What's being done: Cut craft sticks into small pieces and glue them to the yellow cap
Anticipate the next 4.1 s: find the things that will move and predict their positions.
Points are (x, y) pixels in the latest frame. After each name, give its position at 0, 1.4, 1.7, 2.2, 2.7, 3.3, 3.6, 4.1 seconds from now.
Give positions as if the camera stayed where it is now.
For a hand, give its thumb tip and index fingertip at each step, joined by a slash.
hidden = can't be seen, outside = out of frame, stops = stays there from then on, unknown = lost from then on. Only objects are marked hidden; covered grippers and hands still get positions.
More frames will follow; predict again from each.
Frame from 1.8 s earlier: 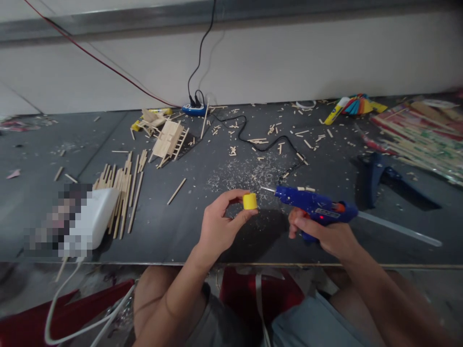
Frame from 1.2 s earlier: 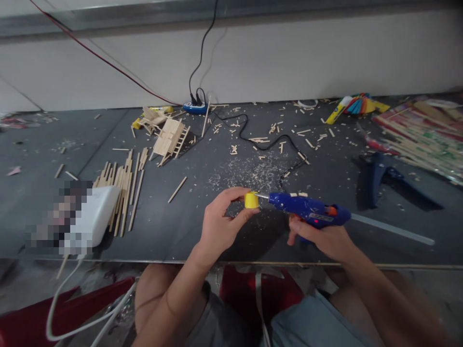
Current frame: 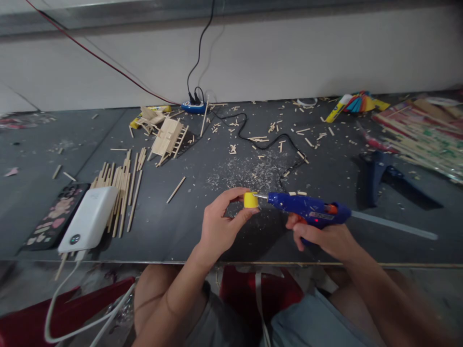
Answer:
yellow cap: (251, 200) (252, 196) (273, 212) (278, 215) (279, 210) (278, 210) (281, 213) (281, 224)
blue hot glue gun: (311, 208) (302, 183) stops
small cut wooden piece: hidden hidden hidden hidden hidden hidden (243, 195) (263, 207)
left hand: (253, 211)/(248, 192) (254, 205)/(247, 191) (279, 224)/(269, 209) (283, 233)/(272, 213) (227, 195)/(234, 189) (228, 194)/(233, 195) (241, 196)/(244, 196) (263, 209)/(264, 208)
right hand: (289, 225)/(291, 228) (334, 177)/(336, 176) (290, 226)/(285, 199) (283, 226)/(280, 209) (283, 219)/(281, 204) (283, 220)/(280, 205) (285, 222)/(279, 206) (286, 236)/(281, 215)

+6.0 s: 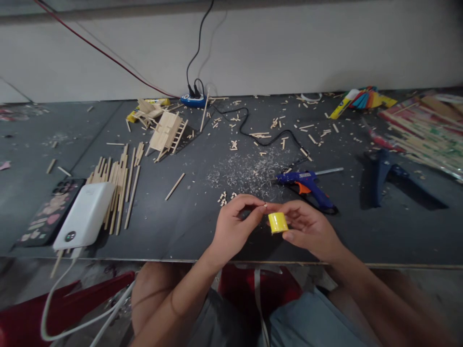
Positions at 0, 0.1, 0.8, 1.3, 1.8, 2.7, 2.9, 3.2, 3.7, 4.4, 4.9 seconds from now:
yellow cap: (278, 223) (277, 223) (276, 219) (276, 220) (277, 219) (278, 217) (278, 214) (278, 211) stops
small cut wooden piece: (265, 204) (264, 204) (269, 213) (270, 213) (269, 214) (278, 217) (279, 217) (278, 218) (276, 217) (275, 219) (279, 215)
left hand: (264, 210)/(265, 207) (263, 210)/(264, 208) (265, 217)/(268, 214) (266, 218)/(270, 215) (266, 219)/(268, 211) (275, 227)/(280, 212) (276, 227)/(282, 210) (276, 223)/(279, 207) (276, 221)/(275, 203) stops
right hand: (281, 237)/(281, 217) (281, 237)/(281, 217) (280, 231)/(277, 213) (279, 232)/(277, 213) (280, 229)/(276, 209) (281, 226)/(277, 203) (279, 224)/(278, 205) (282, 219)/(280, 205) (281, 221)/(280, 207) (280, 222)/(280, 208) (279, 219)/(277, 203)

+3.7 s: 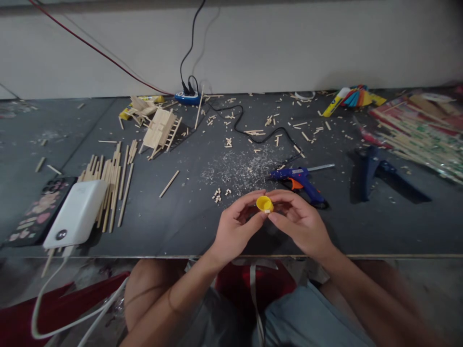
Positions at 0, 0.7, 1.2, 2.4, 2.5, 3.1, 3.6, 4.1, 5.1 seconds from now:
right hand: (272, 216)/(271, 202) (271, 217)/(271, 203) (270, 214)/(269, 198) (270, 216)/(270, 199) (271, 216)/(271, 201) (272, 220)/(269, 208) (272, 220)/(270, 214) stops

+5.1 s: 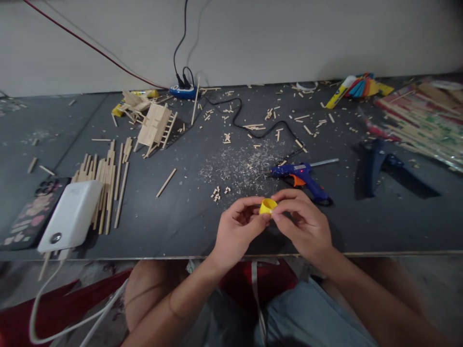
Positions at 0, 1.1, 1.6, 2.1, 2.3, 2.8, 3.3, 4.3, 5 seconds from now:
yellow cap: (268, 206) (267, 205) (270, 205) (268, 203) (270, 205) (271, 202) (264, 199) (259, 198) (267, 204)
blue hot glue gun: (300, 173) (300, 173) (300, 173) (300, 173) (300, 173) (300, 173) (299, 173) (306, 174) (294, 182)
small cut wooden piece: (273, 210) (267, 201) (267, 199) (262, 197) (266, 200) (266, 197) (261, 194) (256, 193) (263, 199)
left hand: (270, 217)/(265, 202) (267, 213)/(260, 196) (273, 221)/(268, 198) (269, 217)/(263, 198) (270, 220)/(266, 199) (272, 216)/(270, 195) (267, 212)/(262, 192) (262, 207)/(256, 192) (260, 212)/(262, 197)
right hand: (276, 216)/(273, 215) (272, 209)/(270, 198) (271, 205)/(267, 202) (289, 196)/(284, 188) (276, 210)/(268, 199) (285, 199)/(277, 192) (301, 186)/(308, 175) (300, 195)/(289, 181) (272, 202)/(270, 194)

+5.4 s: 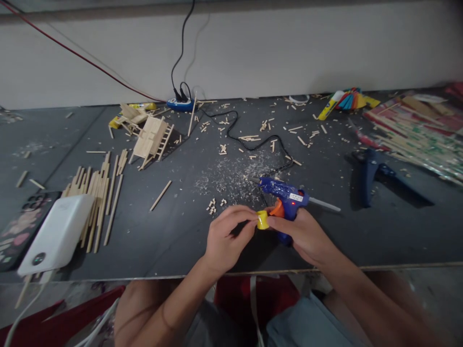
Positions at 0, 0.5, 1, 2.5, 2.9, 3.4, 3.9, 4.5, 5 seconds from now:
yellow cap: (263, 220) (262, 221) (262, 221) (266, 218) (248, 205) (244, 204) (244, 205) (244, 204) (253, 209)
blue hot glue gun: (288, 197) (288, 197) (289, 198) (296, 195) (308, 193) (309, 207) (303, 206) (304, 205) (310, 193)
small cut wooden piece: (259, 216) (259, 217) (259, 218) (263, 212) (247, 196) (243, 194) (243, 195) (243, 195) (255, 200)
left hand: (253, 224)/(260, 221) (252, 223)/(259, 221) (251, 224)/(260, 222) (268, 231)/(265, 212) (245, 211)/(246, 196) (241, 210)/(241, 194) (241, 212)/(240, 196) (241, 211)/(239, 194) (247, 211)/(249, 204)
right hand: (266, 218)/(264, 210) (266, 220)/(264, 211) (267, 221)/(264, 212) (274, 214)/(272, 208) (290, 208)/(285, 196) (287, 216)/(288, 225) (281, 219)/(286, 229) (283, 216)/(289, 225) (302, 204)/(290, 209)

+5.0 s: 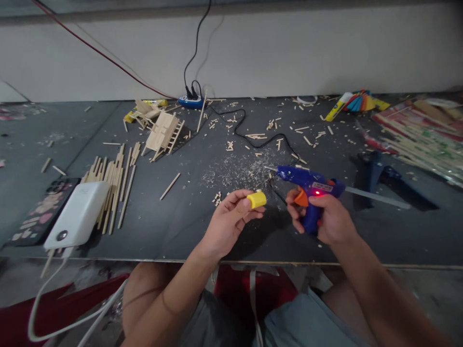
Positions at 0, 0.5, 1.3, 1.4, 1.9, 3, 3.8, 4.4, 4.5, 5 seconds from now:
yellow cap: (257, 200) (247, 193) (267, 207) (268, 208) (268, 210) (278, 206) (277, 204) (275, 207) (275, 207) (272, 210)
blue hot glue gun: (313, 186) (306, 172) stops
small cut wooden piece: (259, 192) (262, 195) (266, 199) (268, 200) hidden hidden hidden hidden hidden hidden
left hand: (251, 201)/(253, 195) (241, 194)/(244, 195) (264, 212)/(259, 206) (266, 213)/(262, 207) (270, 224)/(269, 207) (227, 203)/(232, 197) (229, 200)/(233, 201) (248, 206)/(254, 204) (251, 207)/(259, 204) (258, 210)/(261, 207)
right hand: (304, 198)/(292, 202) (310, 176)/(302, 177) (277, 204)/(265, 205) (278, 204)/(268, 208) (278, 210)/(278, 206) (284, 204)/(285, 197) (284, 203)/(285, 197) (283, 208)/(282, 198) (283, 208)/(282, 198) (280, 211)/(279, 200)

